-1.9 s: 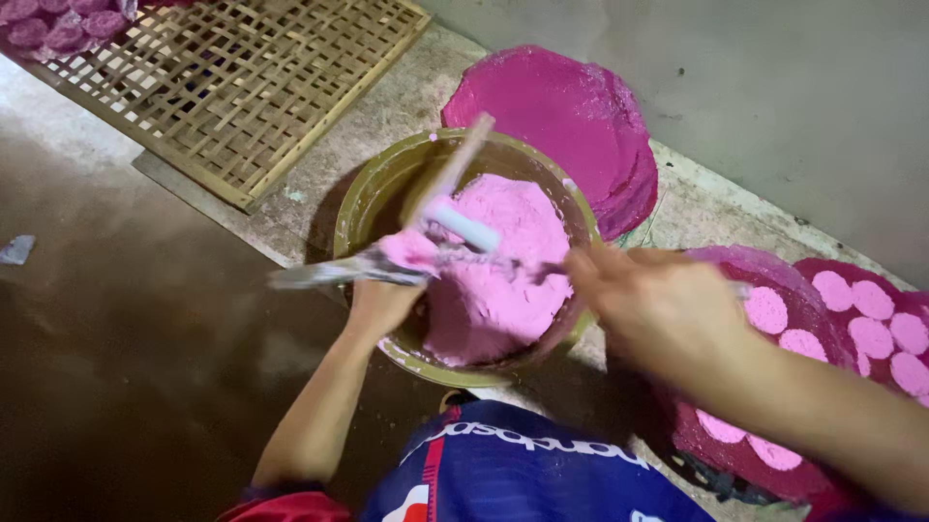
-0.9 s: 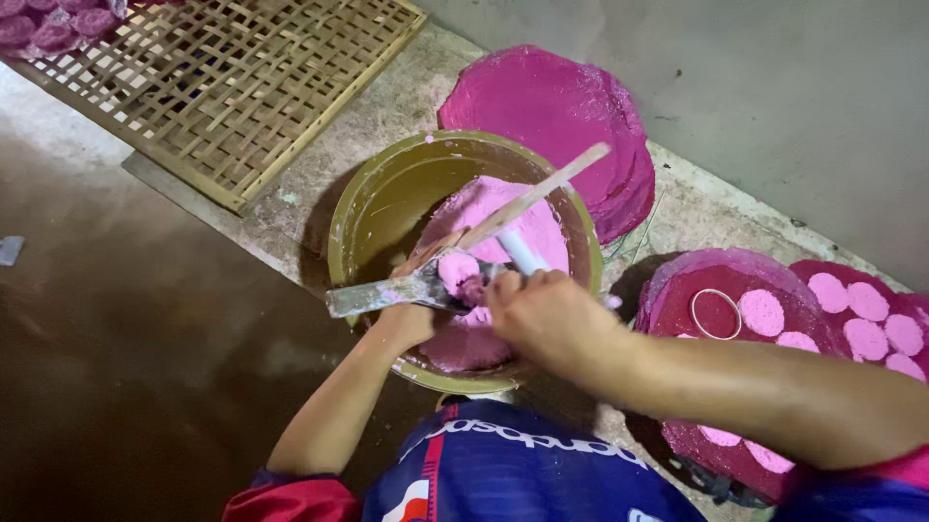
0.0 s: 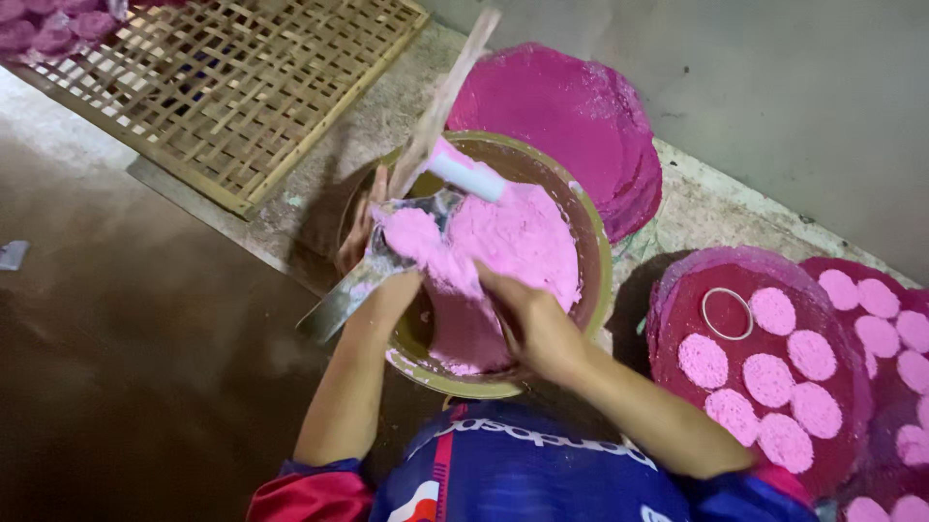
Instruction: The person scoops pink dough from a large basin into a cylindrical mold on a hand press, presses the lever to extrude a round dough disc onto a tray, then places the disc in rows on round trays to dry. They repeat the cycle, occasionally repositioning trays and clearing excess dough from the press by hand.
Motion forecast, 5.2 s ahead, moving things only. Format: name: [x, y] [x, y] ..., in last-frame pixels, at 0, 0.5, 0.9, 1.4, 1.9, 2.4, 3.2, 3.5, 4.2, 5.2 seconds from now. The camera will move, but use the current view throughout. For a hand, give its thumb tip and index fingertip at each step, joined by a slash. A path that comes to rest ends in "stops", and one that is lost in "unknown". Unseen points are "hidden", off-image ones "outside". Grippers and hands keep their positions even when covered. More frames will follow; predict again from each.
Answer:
metal hand press with brass cylinder: [402, 229] [391, 211] [501, 259] [698, 473] [787, 468] [918, 507] [771, 444] [760, 398] [749, 378] [729, 361]
narrow metal dough spatula: [462, 276] [454, 278] [458, 317] [462, 362] stops
dark red round mesh sheet with dough discs: [761, 377] [761, 377] [761, 377] [761, 377] [761, 377] [721, 380] [770, 394] stops
black-rimmed round tray stacked with pink mesh: [755, 380] [755, 380] [755, 380] [755, 380] [755, 380] [717, 378] [772, 399] stops
left hand: [433, 242]/[400, 195] [427, 226]/[369, 174] [495, 327]/[502, 315] [699, 494]/[685, 450] [767, 515]/[787, 485] [669, 301]/[666, 291] [745, 322]/[798, 301] [701, 287]/[720, 287] [697, 277]/[709, 283] [689, 261]/[708, 272]
right hand: [493, 307]/[476, 263] [493, 306]/[479, 274] [564, 297]/[582, 228] outside outside outside/[865, 516] [851, 485]/[772, 506] [856, 437]/[818, 493] [819, 409]/[816, 455] [792, 398]/[777, 428]

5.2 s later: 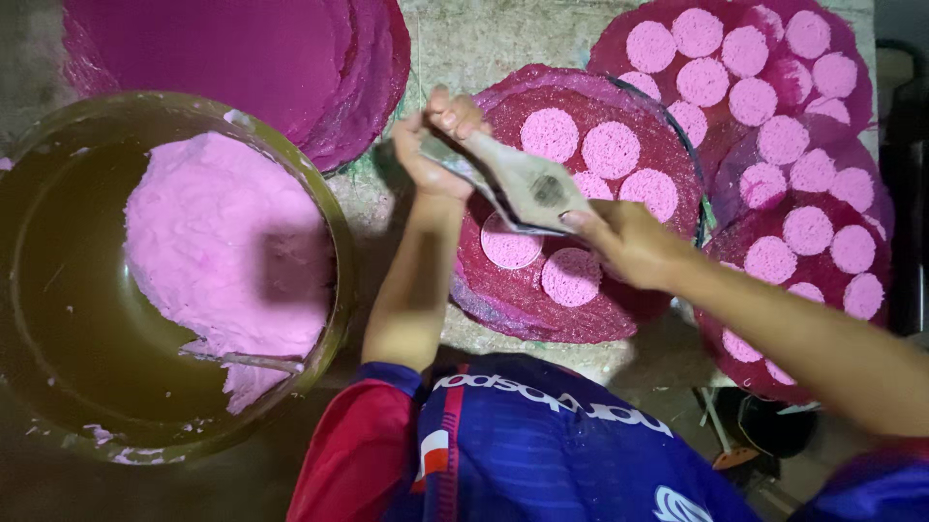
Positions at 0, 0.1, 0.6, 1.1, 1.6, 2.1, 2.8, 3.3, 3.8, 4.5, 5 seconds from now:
metal hand press with brass cylinder: [528, 191] [517, 194] [648, 205] [492, 101] [320, 142] [329, 134] stops
small white ring mold: [511, 239] [511, 239] [519, 239] [421, 309] [391, 351] [391, 351] [391, 351] [391, 351] [391, 351] [391, 351] [421, 324]
dark red round mesh sheet with dough discs: [578, 203] [578, 203] [578, 203] [578, 203] [578, 203] [569, 220] [561, 233] [568, 252] [604, 259] [770, 313] [770, 289]
left hand: [416, 109]/[436, 114] [390, 103]/[424, 104] [531, 276]/[490, 202] [446, 334]/[391, 284] [396, 341]/[371, 309] [457, 243]/[435, 207] [455, 220]/[464, 197] [456, 222]/[456, 190] [511, 211]/[496, 205] [716, 216]/[725, 206] [420, 287]/[412, 269]
right hand: [574, 216]/[585, 242] [560, 220]/[553, 228] [699, 289]/[626, 255] [495, 192]/[500, 154] [365, 163]/[370, 117] [695, 191]/[704, 173] [682, 208]/[688, 205] [708, 249]/[715, 246] [744, 258]/[747, 254] [867, 379]/[872, 379] [553, 201]/[563, 167]

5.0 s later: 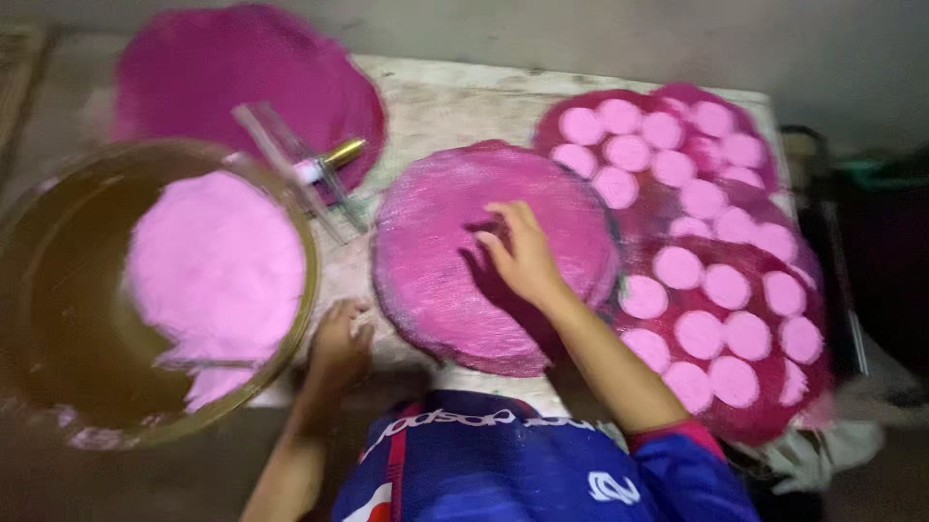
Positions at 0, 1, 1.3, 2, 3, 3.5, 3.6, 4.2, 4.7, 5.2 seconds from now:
metal hand press with brass cylinder: [308, 171] [463, 111] [488, 239] [434, 264] [438, 241] [463, 237] [464, 234] [532, 235] [579, 254] [586, 259]
small white ring mold: [369, 349] [430, 291] [428, 280] [428, 280] [428, 280] [428, 280] [428, 280] [432, 280] [437, 277] [441, 280]
left hand: [372, 315]/[366, 298] [408, 285]/[401, 286] [373, 209]/[410, 195] [323, 217]/[354, 229] [335, 185]/[367, 199] [386, 202]/[436, 223] [395, 214]/[444, 232] [450, 312]/[422, 232] [447, 308]/[423, 238] [449, 314]/[429, 247]
right hand: [482, 236]/[490, 209] [495, 153]/[475, 179] [543, 257]/[526, 300] [465, 263]/[496, 297] [474, 243]/[496, 266] [501, 241]/[519, 267] [502, 241]/[518, 265] [564, 280]/[544, 301] [607, 301]/[570, 319] [610, 307]/[573, 320]

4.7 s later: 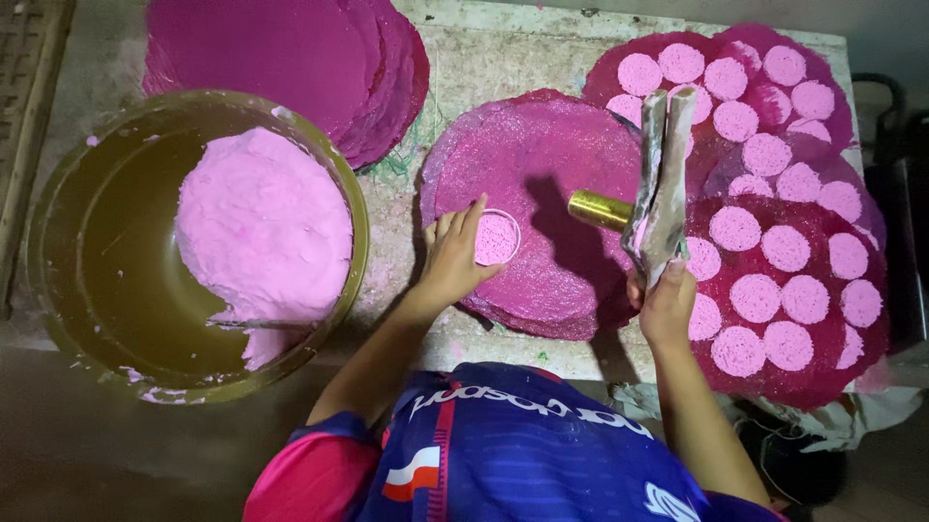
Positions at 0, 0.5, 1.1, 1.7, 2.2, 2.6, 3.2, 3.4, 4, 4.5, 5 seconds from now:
metal hand press with brass cylinder: [653, 210] [659, 216] [552, 287] [499, 423] [174, 289] [96, 305] [114, 313] [108, 314] [96, 306] [190, 263] [171, 265]
narrow metal dough spatula: [263, 325] [263, 325] [263, 325] [263, 325] [263, 325] [230, 294] [228, 292] [206, 276] [284, 297] [221, 231] [172, 249]
small white ring mold: [493, 236] [495, 240] [481, 158] stops
left hand: [501, 269]/[478, 195] [504, 274]/[485, 205] [533, 308]/[538, 289] [418, 412]/[438, 390] [219, 343]/[226, 341] [140, 295]/[117, 283] [154, 302]/[133, 291] [147, 299]/[126, 289] [136, 297]/[109, 284] [207, 280]/[160, 218] [186, 251]/[177, 221]
right hand: [683, 261]/[635, 279] [686, 267]/[636, 281] [605, 350]/[615, 318] [574, 437]/[569, 389] [176, 196]/[99, 183] [275, 276]/[280, 268] [279, 294]/[253, 274] [242, 265]/[226, 253] [311, 307]/[286, 302] [277, 197]/[269, 183] [254, 234]/[203, 212]

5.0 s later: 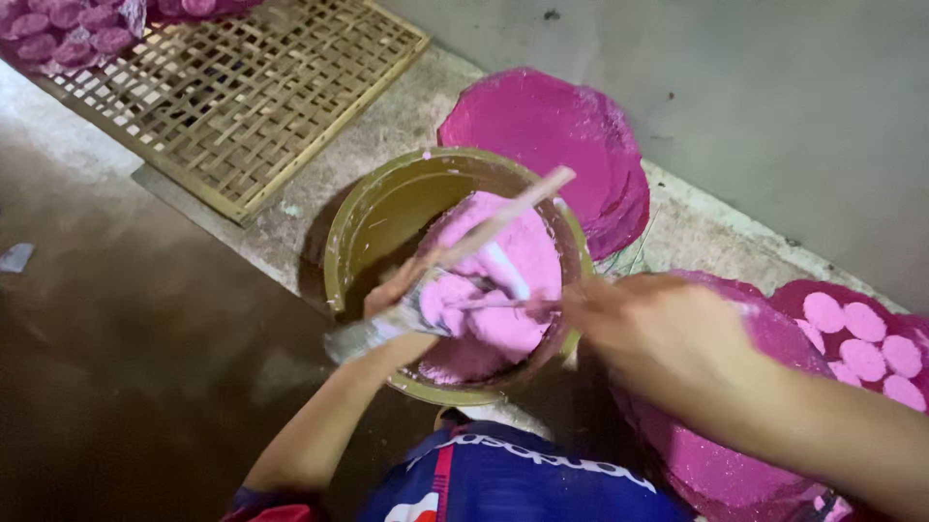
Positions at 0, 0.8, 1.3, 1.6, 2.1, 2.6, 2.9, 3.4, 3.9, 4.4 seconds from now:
metal hand press with brass cylinder: [438, 293] [466, 306] [448, 296] [386, 251] [406, 236] [390, 226] [608, 368] [705, 519] [843, 517] outside
narrow metal dough spatula: [515, 304] [495, 320] [482, 317] [449, 248] [467, 267] [460, 325] [465, 343] [472, 373] stops
black-rimmed round tray stacked with pink mesh: [726, 394] [726, 394] [726, 394] [726, 394] [726, 394] [726, 394] [726, 394] [726, 394] [717, 409] [721, 414]
left hand: [458, 290]/[462, 264] [481, 337]/[481, 294] [441, 305]/[459, 260] [418, 259]/[421, 254] [422, 250]/[394, 206] [408, 262]/[408, 247] [568, 414]/[582, 372] outside/[727, 512] [676, 348]/[667, 300] [629, 421]/[616, 364]
right hand: [608, 336]/[574, 299] [525, 341]/[509, 318] [512, 329]/[508, 310] [536, 297]/[512, 251] [503, 290]/[495, 265] [488, 301]/[474, 259] [738, 339]/[649, 263] outside outside outside

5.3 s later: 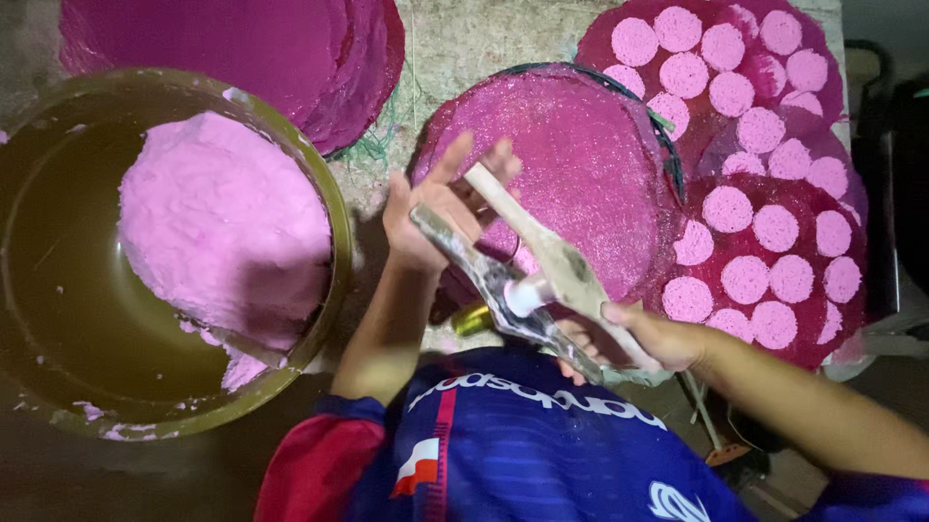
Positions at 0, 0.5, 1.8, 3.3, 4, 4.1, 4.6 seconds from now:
metal hand press with brass cylinder: [534, 283] [507, 216] [498, 194] [653, 181] [491, 142] [472, 144] [484, 131]
small white ring mold: [493, 244] [493, 244] [493, 244] [480, 170] stops
left hand: [398, 175]/[462, 136] [367, 154]/[386, 146] [378, 122]/[395, 131] [492, 200]/[455, 126] [339, 82]/[384, 96] [324, 88]/[367, 104] [361, 85]/[388, 101]
right hand: [612, 302]/[561, 327] [561, 224]/[579, 286] [545, 213]/[560, 245] [708, 239]/[638, 225] [538, 148]/[562, 192] [516, 149]/[538, 185] [524, 142]/[555, 151]

